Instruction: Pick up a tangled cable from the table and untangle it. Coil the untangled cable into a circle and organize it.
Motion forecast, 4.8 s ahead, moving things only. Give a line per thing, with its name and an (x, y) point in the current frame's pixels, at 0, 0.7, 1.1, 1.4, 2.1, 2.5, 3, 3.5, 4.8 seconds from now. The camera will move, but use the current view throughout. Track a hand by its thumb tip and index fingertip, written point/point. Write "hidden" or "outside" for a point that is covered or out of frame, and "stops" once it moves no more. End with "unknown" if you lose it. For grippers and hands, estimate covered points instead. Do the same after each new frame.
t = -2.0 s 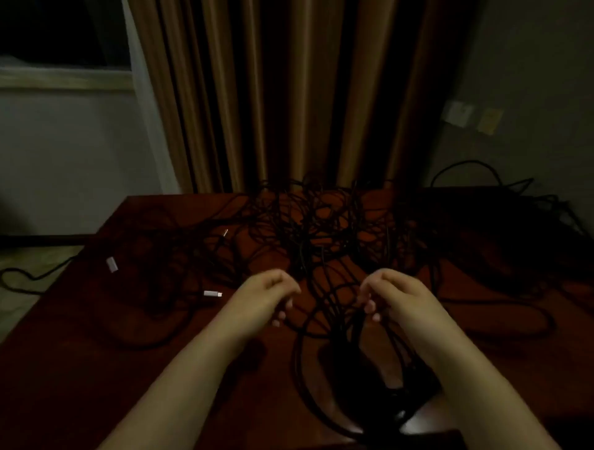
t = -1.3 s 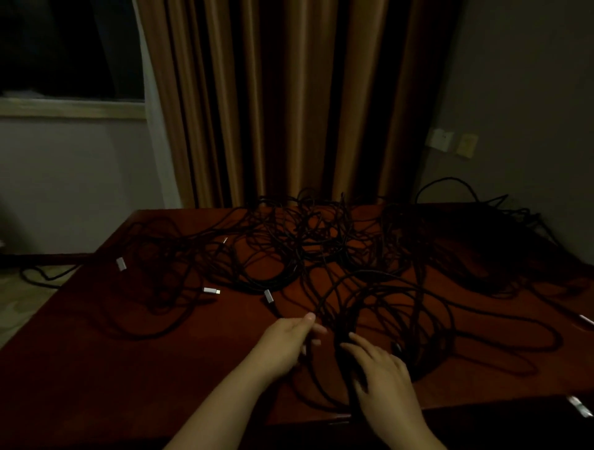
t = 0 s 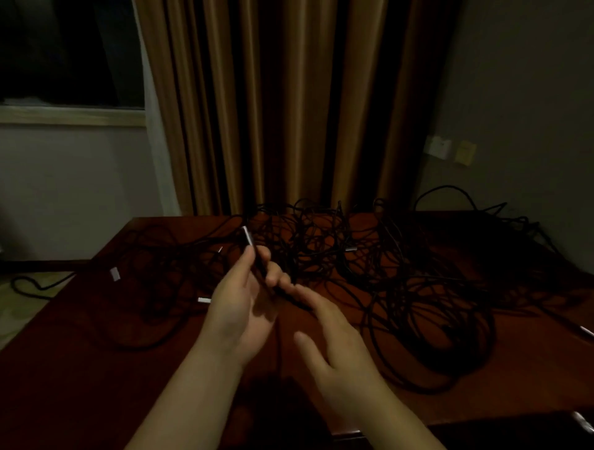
long thick black cable: (432, 334) (440, 355) (441, 350) (408, 354) (387, 354) (416, 352) (412, 362) (376, 376) (153, 412)
black cable with silver plug: (278, 292) (256, 360) stops
left hand: (250, 246)/(270, 256) (358, 328)/(336, 321) (409, 325)/(402, 322) (361, 307)/(378, 306) (317, 305)/(328, 301) (429, 309)/(466, 335) (329, 275)/(344, 304) (349, 315)/(364, 363) (135, 326)/(155, 348)
right hand: (287, 331)/(288, 284) (441, 393)/(451, 388) (431, 402)/(408, 351) (444, 376)/(436, 371) (459, 363)/(457, 377) (431, 341)/(414, 357) (432, 337)/(435, 359) (358, 300)/(350, 328) (212, 394)/(236, 434)

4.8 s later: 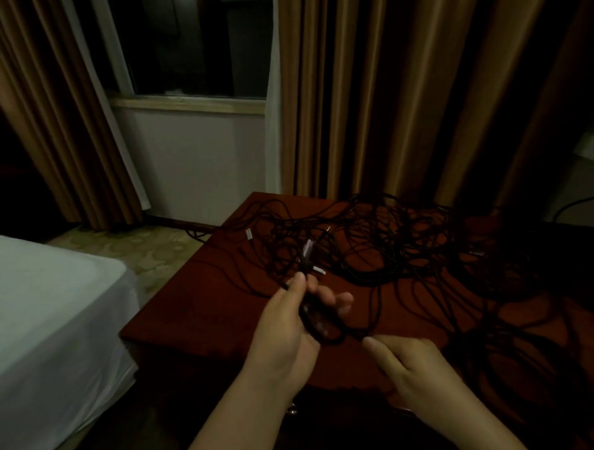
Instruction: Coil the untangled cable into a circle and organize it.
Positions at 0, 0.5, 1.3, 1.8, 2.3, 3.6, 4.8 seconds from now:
long thick black cable: (339, 329) (332, 369) (376, 317) (432, 338) (453, 314) (426, 282) (446, 330)
left hand: (301, 270)/(321, 288) (296, 271)/(304, 284) (379, 331)/(372, 387) (453, 343)/(459, 385) (476, 310)/(490, 338) (430, 270)/(438, 283) (470, 315)/(463, 335)
right hand: (361, 337)/(372, 378) (356, 372)/(380, 391) (393, 273)/(374, 288) (419, 274)/(439, 326) (494, 296)/(484, 356) (470, 429)/outside (477, 300)/(477, 338)

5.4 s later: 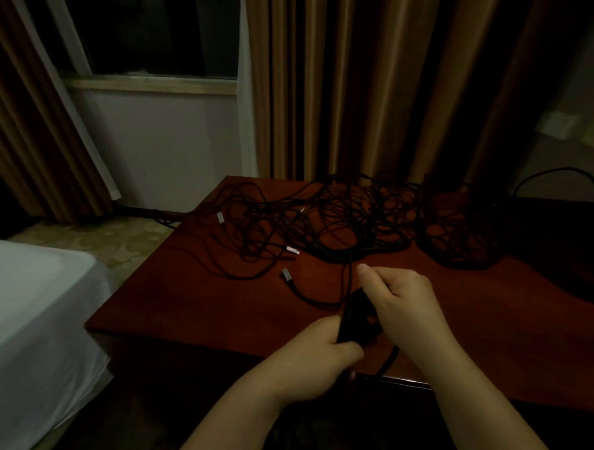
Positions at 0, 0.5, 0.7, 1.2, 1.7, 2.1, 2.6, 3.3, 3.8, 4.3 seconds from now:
long thick black cable: (357, 320) (291, 279) (289, 288) (215, 257) (340, 284) (436, 332) (461, 306) (531, 292) (506, 283) (458, 297)
left hand: (361, 343)/(366, 346) (307, 276)/(322, 303) (305, 286)/(326, 303) (227, 235)/(244, 249) (353, 274)/(336, 283) (440, 363)/(440, 347) (470, 328)/(479, 334) (535, 316)/(554, 310) (497, 306)/(515, 304) (492, 331)/(504, 331)
right hand: (356, 261)/(375, 306) (333, 299)/(321, 344) (310, 302)/(299, 347) (285, 344)/(279, 380) (348, 340)/(358, 362) (454, 323)/(470, 354) (550, 358)/(522, 351) (559, 390)/(520, 366) outside (491, 322)/(465, 347)

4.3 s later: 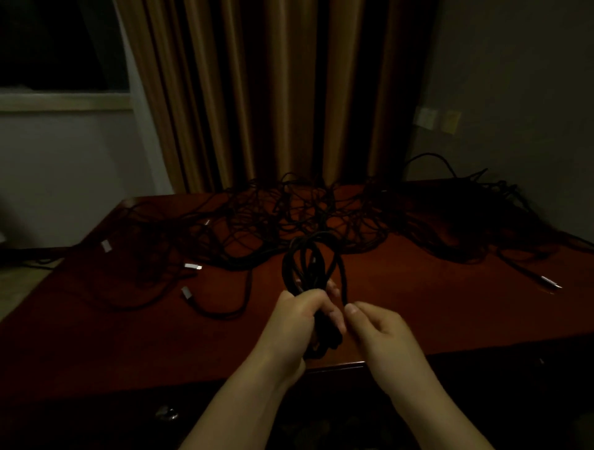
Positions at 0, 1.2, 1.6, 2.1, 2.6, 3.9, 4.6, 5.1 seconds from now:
long thick black cable: (313, 283) (247, 298) (325, 308) (423, 330) (396, 285) (240, 307) (158, 318) (168, 304)
left hand: (337, 307)/(343, 305) (246, 273)/(266, 300) (338, 346)/(337, 339) (431, 375)/(436, 375) (417, 309)/(441, 287) (278, 304)/(281, 318) (177, 356)/(175, 342) (192, 320)/(192, 310)
right hand: (342, 299)/(328, 326) (276, 298)/(269, 320) (335, 271)/(328, 258) (440, 264)/(454, 318) (431, 313)/(415, 342) (239, 286)/(255, 322) (194, 265)/(181, 290) (207, 317)/(201, 360)

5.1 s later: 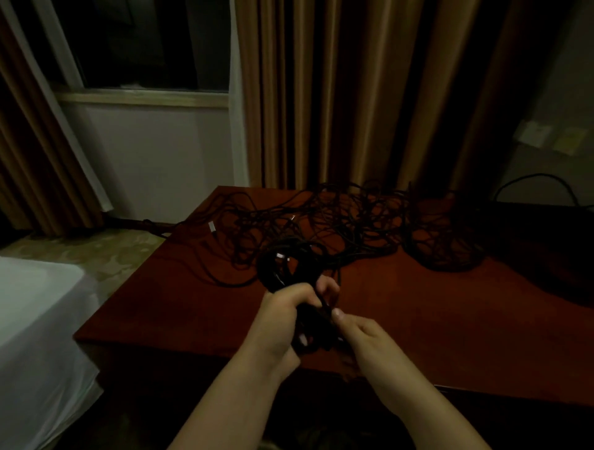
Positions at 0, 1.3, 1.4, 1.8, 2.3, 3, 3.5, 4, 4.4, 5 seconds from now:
long thick black cable: (299, 288) (516, 349) (529, 354) (538, 362) (453, 308) (383, 281) (386, 276) (362, 296) (287, 277) (254, 264)
left hand: (327, 307)/(330, 298) (513, 388)/(511, 387) (512, 394)/(522, 387) (537, 403)/(541, 396) (470, 339)/(481, 339) (417, 303)/(422, 300) (408, 293)/(407, 291) (385, 313)/(415, 293) (307, 279)/(307, 277) (274, 271)/(272, 268)
right hand: (330, 307)/(314, 346) (524, 292)/(505, 302) (528, 294)/(532, 325) (569, 297)/(592, 355) (524, 305)/(465, 317) (391, 350)/(382, 358) (428, 318)/(413, 299) (386, 299)/(377, 323) (336, 352)/(321, 353) (327, 333)/(348, 280)

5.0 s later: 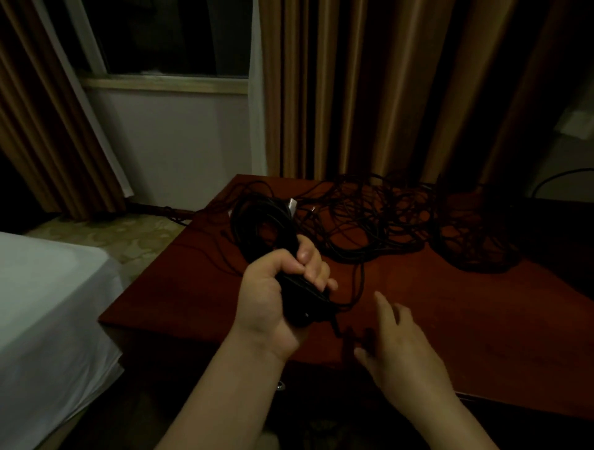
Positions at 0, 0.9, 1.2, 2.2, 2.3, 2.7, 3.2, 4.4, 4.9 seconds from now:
long thick black cable: (283, 260) (357, 295) (401, 331) (382, 278) (383, 277) (381, 266) (409, 276) (402, 297) (339, 248)
left hand: (303, 268)/(303, 265) (364, 303)/(340, 324) (404, 372)/(388, 363) (375, 286)/(371, 296) (375, 285)/(367, 296) (380, 287)/(373, 292) (406, 282)/(410, 291) (437, 314)/(453, 283) (352, 243)/(357, 239)
right hand: (351, 332)/(375, 278) (375, 327)/(393, 341) (398, 316)/(410, 295) (407, 351)/(390, 330) (413, 357)/(396, 339) (442, 388)/(455, 301) (413, 327)/(431, 291) (435, 289)/(423, 323) (398, 337)/(391, 376)

